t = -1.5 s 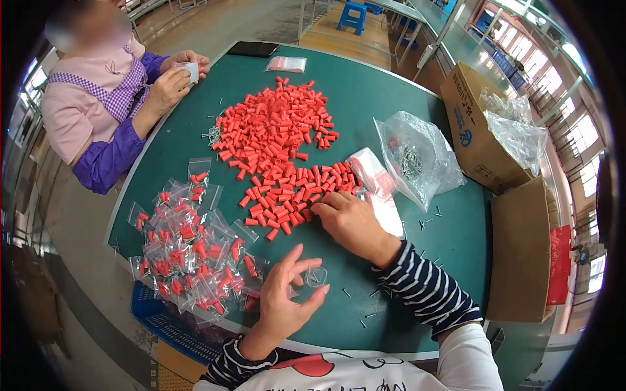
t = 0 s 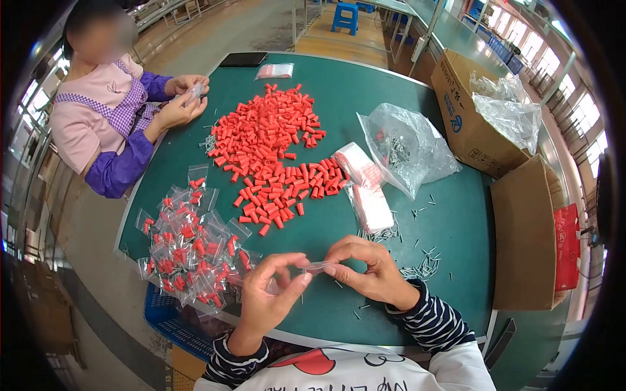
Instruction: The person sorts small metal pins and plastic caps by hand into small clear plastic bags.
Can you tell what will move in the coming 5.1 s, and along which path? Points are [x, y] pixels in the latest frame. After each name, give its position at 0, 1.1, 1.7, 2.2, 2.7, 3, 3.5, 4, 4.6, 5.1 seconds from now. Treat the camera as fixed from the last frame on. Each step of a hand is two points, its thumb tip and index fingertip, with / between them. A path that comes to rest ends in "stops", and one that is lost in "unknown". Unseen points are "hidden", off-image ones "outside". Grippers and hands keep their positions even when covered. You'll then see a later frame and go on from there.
small clear zip bag: [314, 268] [297, 251] [245, 239] stops
small clear zip bag: hidden [256, 295] [283, 295] [321, 274] [340, 289] [338, 283] [321, 281] [321, 284] [328, 284] [331, 284]
pinch of small metal pins: hidden hidden hidden hidden hidden hidden hidden hidden [394, 241] [372, 262]
left hand: [304, 274]/[303, 266] [246, 289]/[254, 274] [288, 294]/[285, 253] [306, 274]/[303, 266] [332, 277]/[333, 274] [337, 284]/[328, 280] [340, 284]/[316, 277] [344, 290]/[324, 263] [346, 292]/[329, 269] [351, 292]/[333, 269]
right hand: [330, 271]/[328, 265] [295, 234]/[291, 229] [287, 293]/[283, 286] [327, 277]/[320, 270] [346, 281]/[347, 263] [352, 290]/[350, 261] [395, 256]/[394, 247] [399, 237]/[401, 224] [397, 246]/[400, 241] [369, 267]/[368, 265]

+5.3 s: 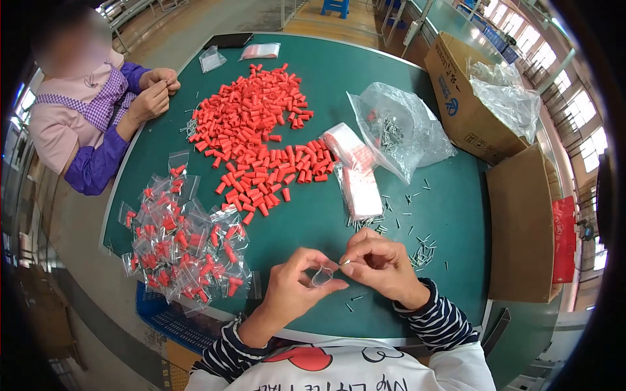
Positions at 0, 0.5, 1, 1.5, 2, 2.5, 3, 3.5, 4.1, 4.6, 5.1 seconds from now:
small clear zip bag: [322, 277] [314, 276] [295, 264] [297, 261] [294, 266] [285, 275] [303, 252] [301, 253] [258, 286] [221, 297] hidden
pinch of red plastic caps: hidden hidden [313, 179] [320, 218] hidden hidden hidden hidden hidden hidden hidden
left hand: [343, 283]/[323, 260] [337, 282]/[315, 258] [320, 268]/[293, 245] [321, 266]/[295, 244] [320, 265]/[296, 244] [325, 286]/[305, 248] [295, 257]/[289, 244] [291, 257]/[285, 254] [253, 286]/[246, 281] [224, 304]/[209, 302] [160, 188]/[155, 166]
right hand: [343, 272]/[342, 263] [343, 230]/[341, 215] [324, 189]/[316, 178] [315, 228]/[306, 217] [308, 271]/[291, 255] [298, 273]/[288, 255] [310, 254]/[309, 246] [308, 251]/[309, 248] [267, 282]/[266, 277] [225, 304]/[225, 295] [219, 304]/[207, 239]

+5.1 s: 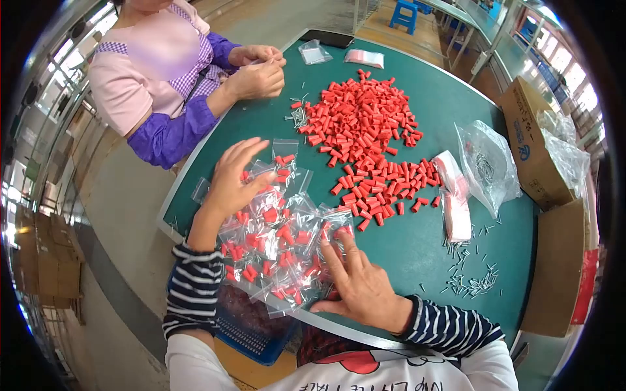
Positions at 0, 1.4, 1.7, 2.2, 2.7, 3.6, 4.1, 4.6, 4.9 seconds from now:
pack of empty zip bags: [457, 217] [457, 217] [457, 217] [468, 217] [479, 228] [467, 227] [473, 229] stops
left hand: [269, 175]/[265, 149] [227, 295]/[221, 287] [236, 291]/[229, 287] [451, 236]/[456, 218] [469, 224]/[463, 215] [464, 242]/[464, 237] [467, 245]/[463, 243] [473, 249]/[467, 246] [469, 253]/[471, 244]
right hand: [319, 308]/[329, 240] [247, 309]/[234, 275] [348, 291]/[345, 272] [473, 234]/[483, 209] [494, 247]/[507, 218] [482, 255]/[487, 240] [489, 255]/[491, 243] [490, 258]/[494, 251] [482, 259]/[489, 252]

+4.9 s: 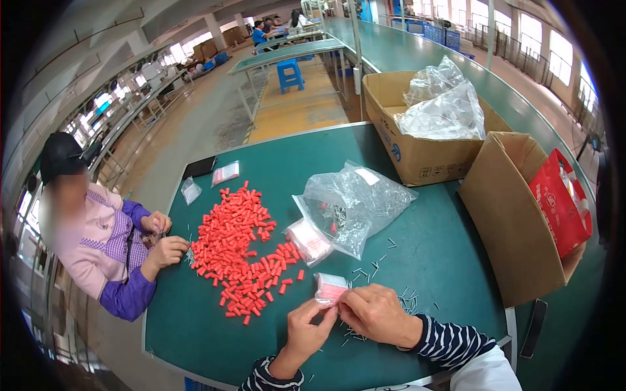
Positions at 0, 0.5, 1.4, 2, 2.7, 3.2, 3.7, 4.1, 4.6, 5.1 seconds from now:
pack of empty zip bags: [331, 289] [330, 288] [318, 298] [325, 295] [330, 287] [328, 294] [329, 298] [334, 300] stops
left hand: [335, 308]/[333, 301] [333, 306]/[331, 307] [285, 294]/[290, 296] [294, 290]/[281, 293] [311, 300]/[298, 285] [317, 302]/[305, 289] [316, 304]/[306, 297] [316, 305]/[311, 295] [319, 302]/[308, 291] [321, 307]/[314, 297]
right hand: [343, 311]/[345, 304] [341, 307]/[347, 301] [352, 282]/[353, 260] [348, 287]/[343, 274] [350, 296]/[350, 282] [345, 306]/[351, 294] [339, 313]/[332, 279] [341, 301]/[328, 286] [339, 304]/[330, 287] [334, 306]/[332, 294]

